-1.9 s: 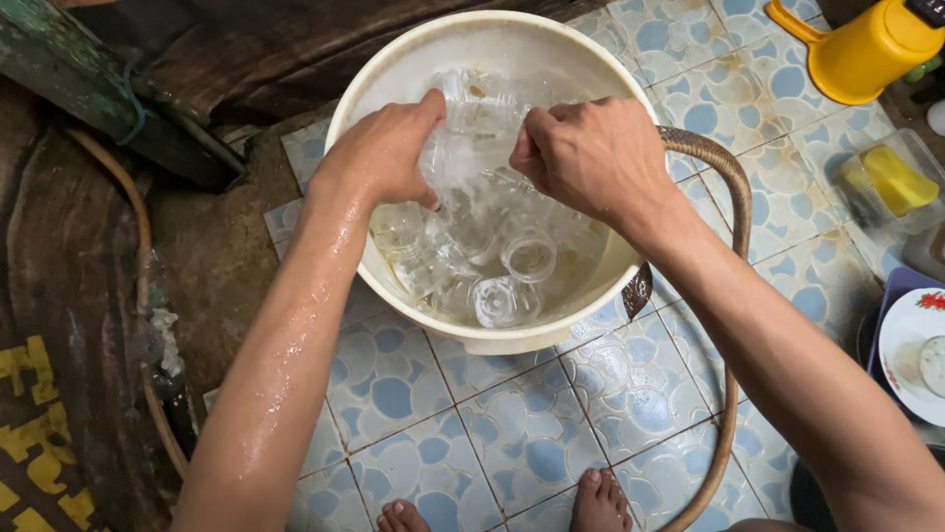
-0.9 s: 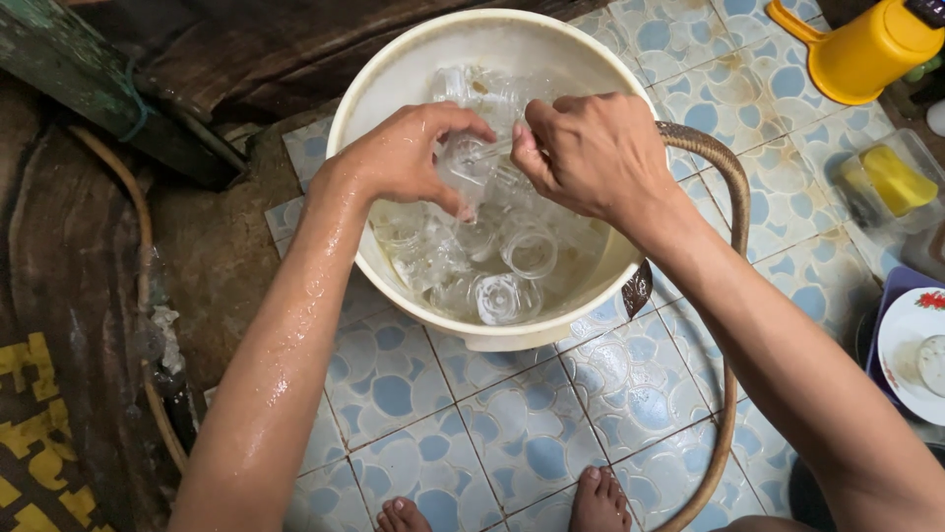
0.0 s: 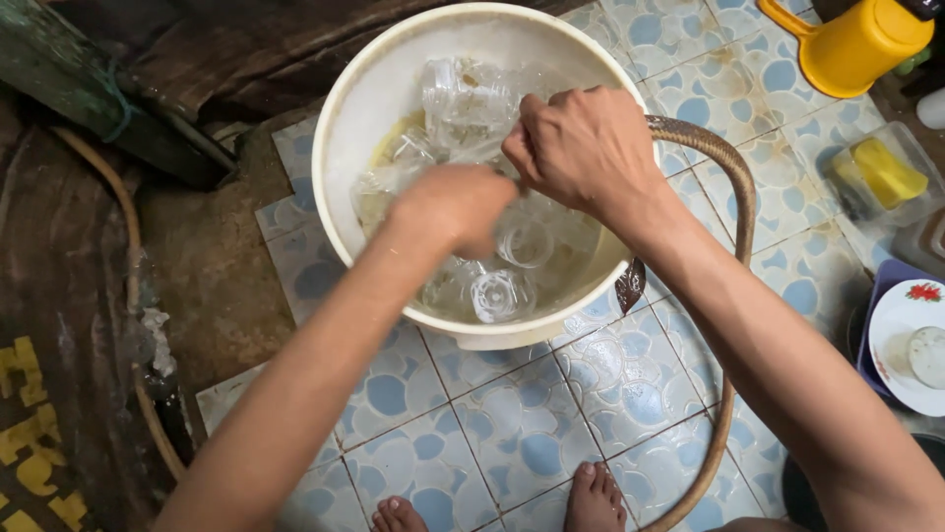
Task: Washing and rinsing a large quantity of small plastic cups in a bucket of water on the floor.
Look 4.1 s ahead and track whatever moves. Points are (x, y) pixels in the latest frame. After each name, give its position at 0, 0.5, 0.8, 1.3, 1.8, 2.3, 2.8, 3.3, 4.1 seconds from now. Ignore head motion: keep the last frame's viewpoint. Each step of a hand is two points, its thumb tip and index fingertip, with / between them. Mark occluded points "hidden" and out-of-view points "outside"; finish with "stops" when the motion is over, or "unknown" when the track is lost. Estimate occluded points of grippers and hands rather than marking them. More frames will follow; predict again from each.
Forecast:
small clear plastic cup: (524, 241) (485, 190) (457, 153) (436, 199) (456, 201) (458, 184) (445, 178) (457, 163) (458, 163)
left hand: (460, 238)/(493, 215) (511, 259)/(528, 217) (459, 171)/(444, 138) (467, 182)/(459, 176) (429, 240)/(452, 177) (469, 165)/(447, 150) (472, 165)/(459, 167) (443, 215)/(440, 134) (430, 224)/(439, 137)
right hand: (523, 114)/(555, 137) (532, 110)/(563, 137) (537, 94)/(559, 110) (530, 107)/(554, 124) (523, 115)/(549, 135) (523, 110)/(550, 121) (530, 107)/(553, 124) (528, 108)/(553, 122) (526, 117)/(551, 123)

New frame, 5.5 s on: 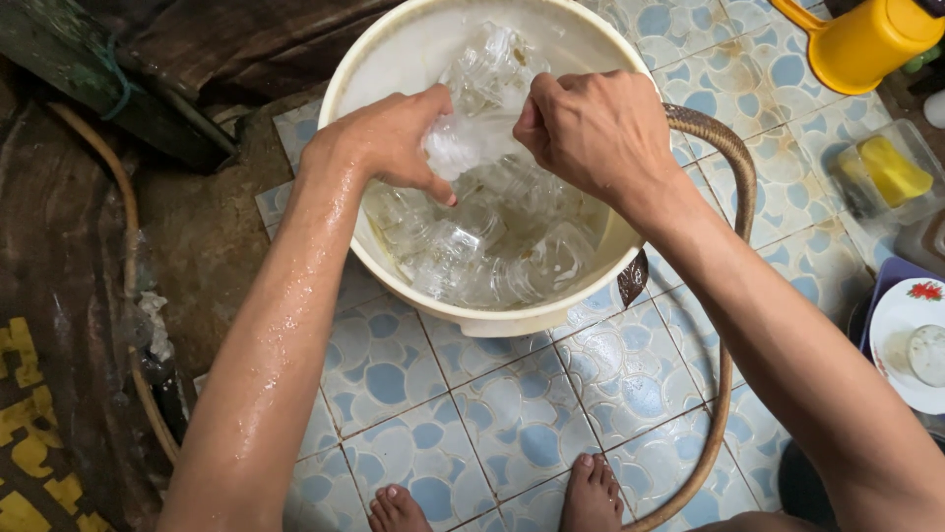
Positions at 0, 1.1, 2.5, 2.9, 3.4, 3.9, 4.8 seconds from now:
small clear plastic cup: (458, 146) (455, 147) (457, 146) (454, 147) (450, 155) (446, 158) (447, 165)
left hand: (437, 211)/(439, 115) (426, 198)/(435, 114) (432, 208)/(448, 116) (422, 203)/(439, 125) (424, 205)/(443, 130) (394, 161)/(452, 113) (427, 207)/(413, 140)

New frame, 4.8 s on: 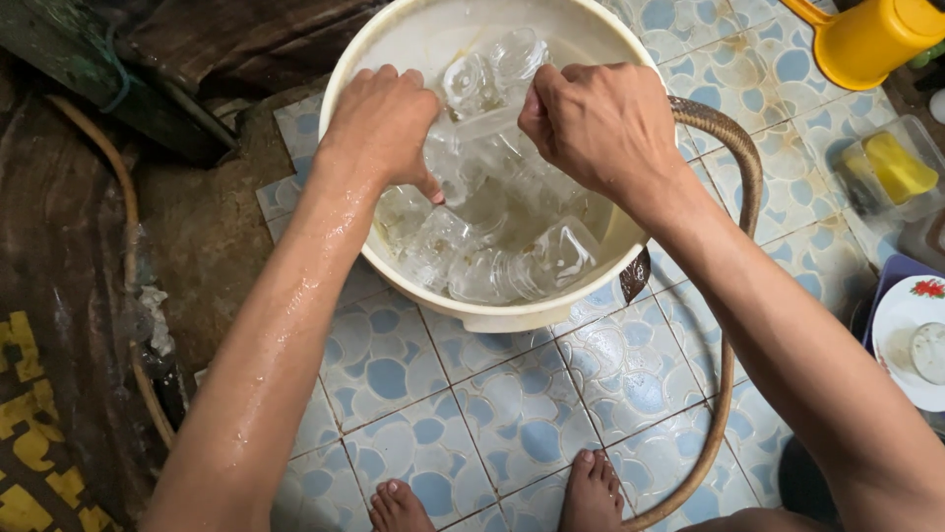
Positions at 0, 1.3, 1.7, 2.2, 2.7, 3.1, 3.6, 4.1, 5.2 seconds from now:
small clear plastic cup: (447, 160) (456, 131) (458, 128) (457, 128) (465, 128) (462, 140) (464, 136) (459, 137) (460, 127)
left hand: (428, 202)/(414, 134) (441, 174)/(448, 95) (443, 172)/(460, 99) (437, 168)/(453, 130) (457, 175)/(450, 116) (439, 195)/(455, 119) (436, 173)/(455, 126) (439, 187)/(463, 111) (462, 169)/(461, 97)

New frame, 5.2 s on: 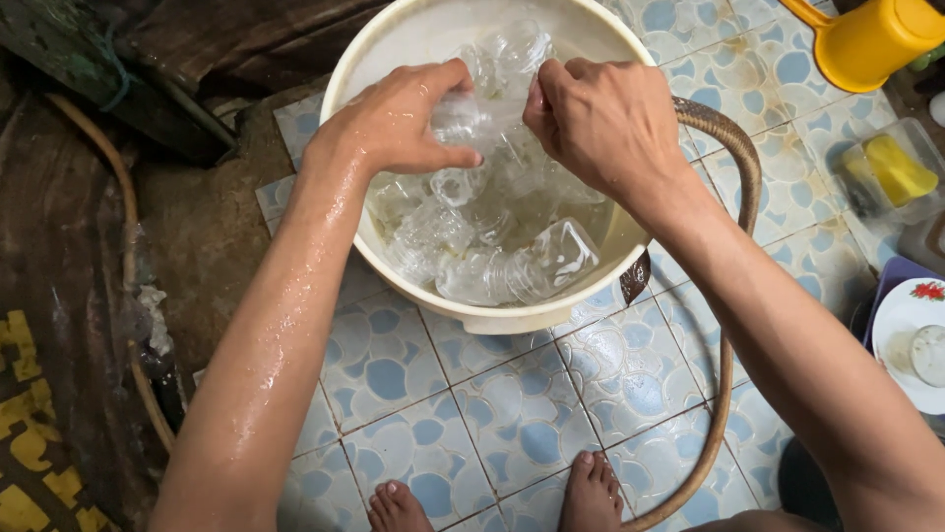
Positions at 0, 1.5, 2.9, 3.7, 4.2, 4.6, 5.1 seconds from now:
brown water hose: (747, 211) (746, 214) (786, 240) (796, 226) (805, 240) (733, 315) (729, 316)
small clear plastic cup: (461, 123) (449, 130) (451, 149) hidden hidden hidden hidden
small clear plastic cup: (558, 254) (558, 254) (558, 254) (558, 254) (558, 254) (558, 254) (481, 229)
left hand: (462, 165)/(461, 93) (471, 171)/(461, 128) (454, 199)/(472, 90) (494, 226)/(518, 140) (507, 212)/(553, 150) (503, 186)/(497, 135) (475, 275)/(508, 166)
right hand: (541, 79)/(568, 95) (543, 92)/(561, 103) (514, 118)/(564, 119) (557, 133)/(591, 143) (565, 131)/(597, 154) (565, 179)/(594, 160) (548, 172)/(576, 156)

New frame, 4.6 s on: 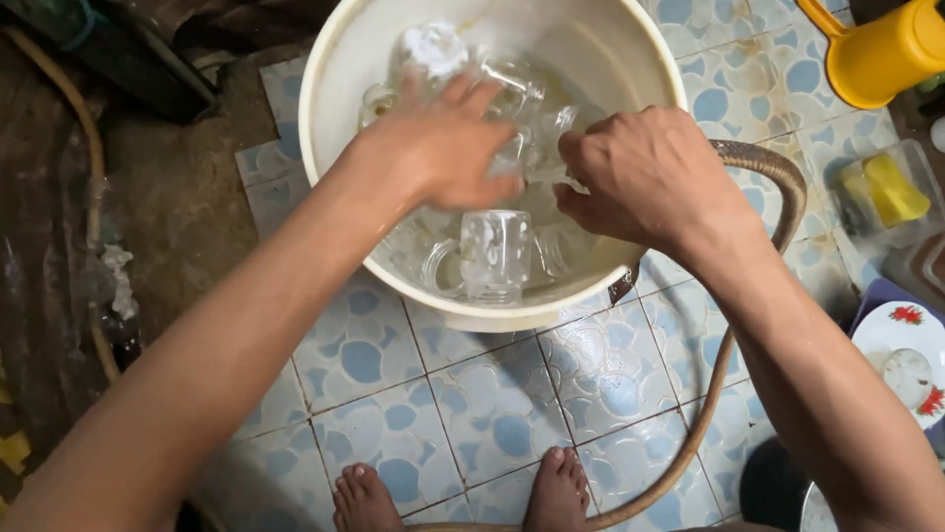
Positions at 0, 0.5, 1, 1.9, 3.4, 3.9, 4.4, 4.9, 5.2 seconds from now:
brown water hose: (729, 340) (726, 342) (725, 352) (715, 346) (711, 331) stops
small clear plastic cup: (495, 254) (489, 225) (470, 115) (471, 100) (478, 110) (474, 110) (475, 106) (480, 98) (475, 92)
left hand: (507, 185)/(504, 130) (471, 276)/(513, 164) (461, 169)/(456, 86) (469, 161)/(463, 72) (459, 180)/(453, 64) (451, 189)/(483, 82) (443, 173)/(494, 65) (442, 120)/(494, 57) (434, 120)/(503, 53)
right hand: (573, 184)/(604, 168) (557, 176)/(586, 163) (563, 98)/(604, 116) (588, 72)/(596, 85) (596, 75)/(601, 94) stops

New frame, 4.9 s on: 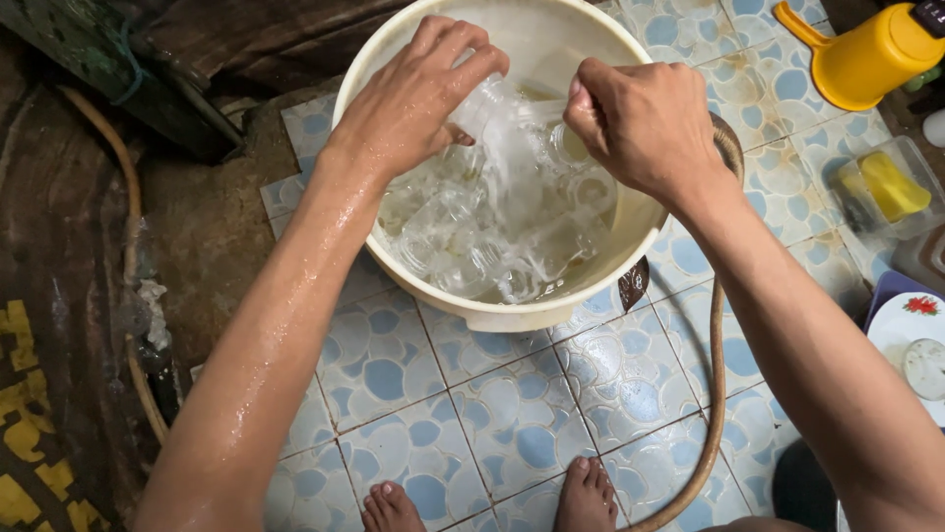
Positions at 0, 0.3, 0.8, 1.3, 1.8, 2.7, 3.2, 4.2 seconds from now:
small clear plastic cup: (484, 112) (479, 108) (477, 100) (477, 97) (478, 92) (481, 113) (481, 116) (480, 104)
left hand: (451, 134)/(495, 74) (443, 135)/(504, 70) (448, 146)/(458, 61) (472, 137)/(458, 84) (470, 133)/(459, 78) (476, 155)/(493, 85) (473, 171)/(492, 91) (467, 156)/(495, 76)

